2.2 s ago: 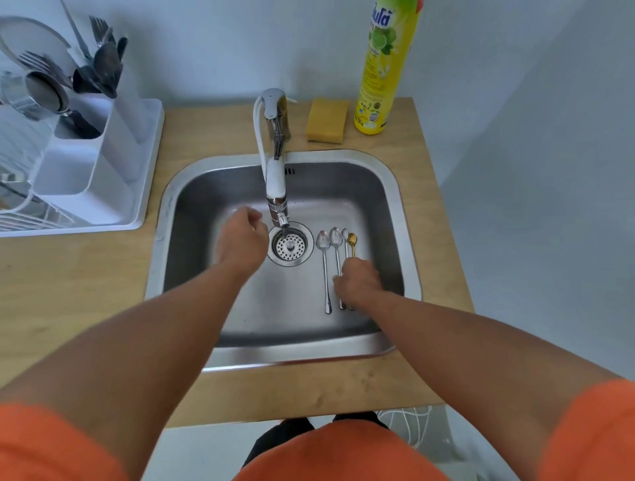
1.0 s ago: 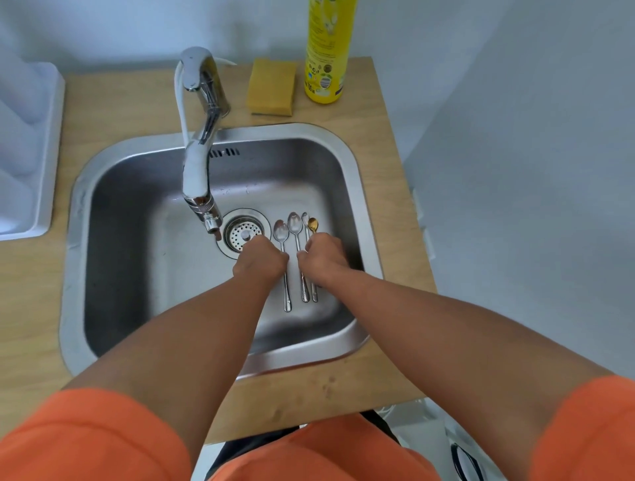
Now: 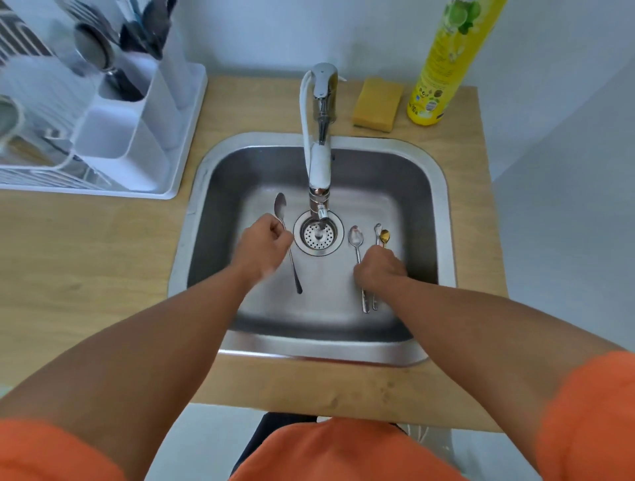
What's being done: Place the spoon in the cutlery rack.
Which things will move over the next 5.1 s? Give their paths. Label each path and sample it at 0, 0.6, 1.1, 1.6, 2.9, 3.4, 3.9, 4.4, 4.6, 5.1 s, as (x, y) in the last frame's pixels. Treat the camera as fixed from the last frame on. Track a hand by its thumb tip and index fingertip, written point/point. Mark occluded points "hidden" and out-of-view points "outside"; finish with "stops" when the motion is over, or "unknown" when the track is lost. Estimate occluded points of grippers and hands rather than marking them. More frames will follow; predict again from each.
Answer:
silver spoon: (289, 243) (122, 115) (30, 76) (98, 139) (100, 102) stops
silver spoon: (360, 268) (267, 267) (182, 125) (103, 43) (137, 98) stops
long thin silver spoon: (376, 260) (376, 260) (376, 260) (376, 260) (376, 260) (376, 260) (376, 260) (376, 260) (370, 266) (350, 275)
small gold spoon: (384, 246) (384, 246) (384, 246) (384, 246) (384, 246) (384, 246) (384, 246) (384, 246) (384, 246) (378, 263)
left hand: (286, 234)/(281, 238) (109, 110)/(103, 115) (2, 66)/(3, 76) (99, 153)/(97, 162) (269, 243)/(271, 248) (348, 258)/(347, 262) (369, 252)/(361, 259) (381, 251)/(363, 252) (372, 255)/(363, 256) (352, 254)/(343, 259)
right hand: (362, 266)/(367, 267) (271, 267)/(278, 276) (178, 157)/(187, 162) (98, 45)/(109, 53) (324, 255)/(321, 261) (381, 254)/(379, 256) (387, 265)/(386, 263) (388, 270)/(386, 267) (385, 267)/(384, 265) (379, 269)/(381, 273)

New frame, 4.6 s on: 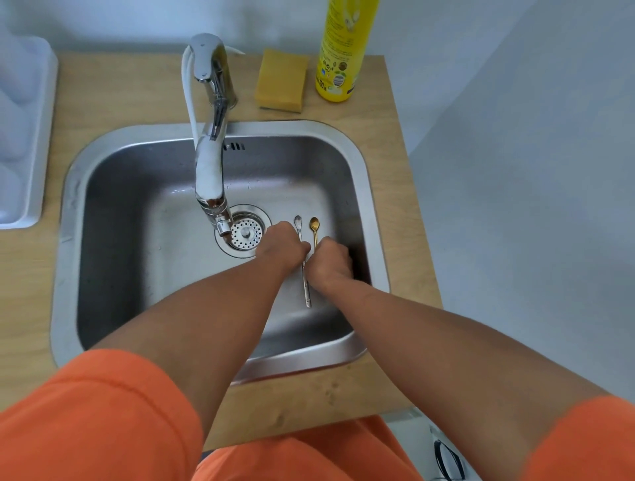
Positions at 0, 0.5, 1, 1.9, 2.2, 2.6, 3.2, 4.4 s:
long thin silver spoon: (303, 261) (282, 274) (254, 277) outside outside outside outside hidden
small gold spoon: (316, 245) (312, 254) (298, 258) (117, 224) outside outside outside outside
left hand: (304, 247)/(295, 251) (284, 249)/(274, 258) (255, 254)/(252, 257) outside outside outside outside (41, 297)/(41, 275)
right hand: (319, 257)/(318, 255) (314, 260)/(316, 264) (284, 272)/(291, 281) (114, 237)/(126, 243) outside/(9, 176) outside outside (244, 272)/(237, 274)

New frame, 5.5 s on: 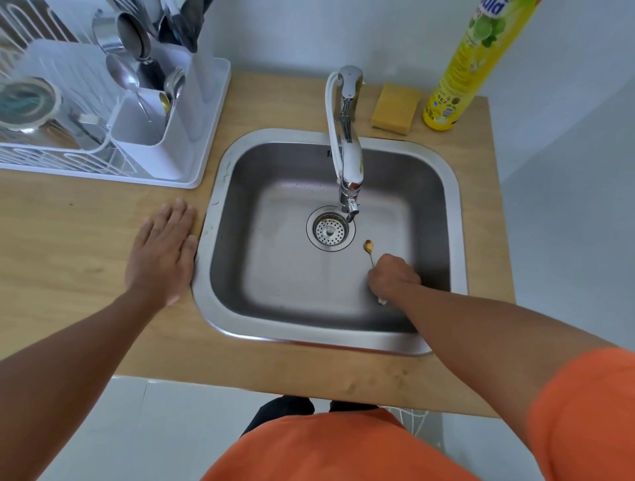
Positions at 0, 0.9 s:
small gold spoon with flower end: (375, 271) (115, 173)
right hand: (380, 274)/(380, 278) (230, 175)/(231, 184)

